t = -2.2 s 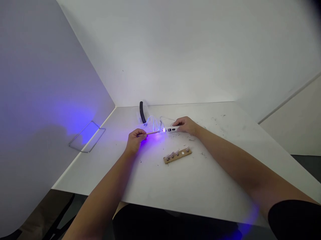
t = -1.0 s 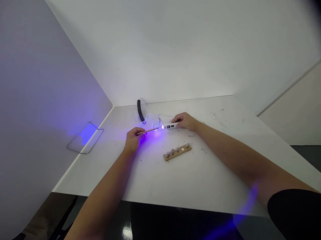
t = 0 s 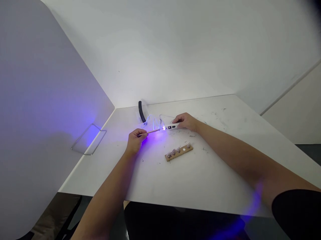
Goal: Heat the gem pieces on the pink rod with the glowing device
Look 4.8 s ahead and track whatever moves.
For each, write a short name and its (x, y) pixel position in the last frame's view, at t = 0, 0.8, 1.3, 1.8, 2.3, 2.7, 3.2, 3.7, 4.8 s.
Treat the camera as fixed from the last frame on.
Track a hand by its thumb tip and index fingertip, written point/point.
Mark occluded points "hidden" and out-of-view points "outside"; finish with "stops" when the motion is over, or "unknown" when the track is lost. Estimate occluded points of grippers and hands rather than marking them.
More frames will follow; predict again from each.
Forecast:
right hand: (178, 127)/(173, 123) (178, 127)/(173, 124) (178, 127)/(173, 124) (178, 127)/(173, 123) (178, 127)/(173, 123) (177, 125)/(173, 121) (172, 125)/(168, 114) (162, 130)/(156, 128) (159, 134)/(156, 123)

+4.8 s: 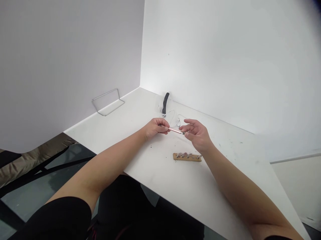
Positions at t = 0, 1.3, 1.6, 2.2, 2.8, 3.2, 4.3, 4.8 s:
pink metal rod: (172, 129) (168, 123) (168, 124) stops
gem nail tip on small metal stand: (183, 133) (202, 150) (195, 157) (193, 156) stops
left hand: (169, 129)/(168, 127) (166, 124)/(165, 122) stops
right hand: (184, 133)/(185, 121) (206, 149)/(202, 134) (200, 156)/(193, 141) (196, 155)/(187, 141) (198, 156)/(188, 142) (196, 156)/(186, 145) (200, 157)/(195, 145) (198, 156)/(195, 145)

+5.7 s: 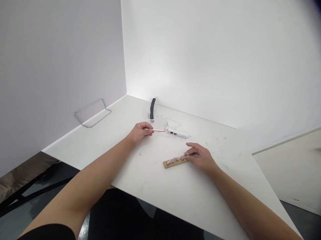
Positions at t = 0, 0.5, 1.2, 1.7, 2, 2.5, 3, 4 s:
gem nail tip on small metal stand: (187, 156) (189, 137) (169, 129) stops
right hand: (187, 155)/(186, 145) (189, 137)/(192, 131) (169, 129)/(172, 125) (170, 127)/(174, 125) stops

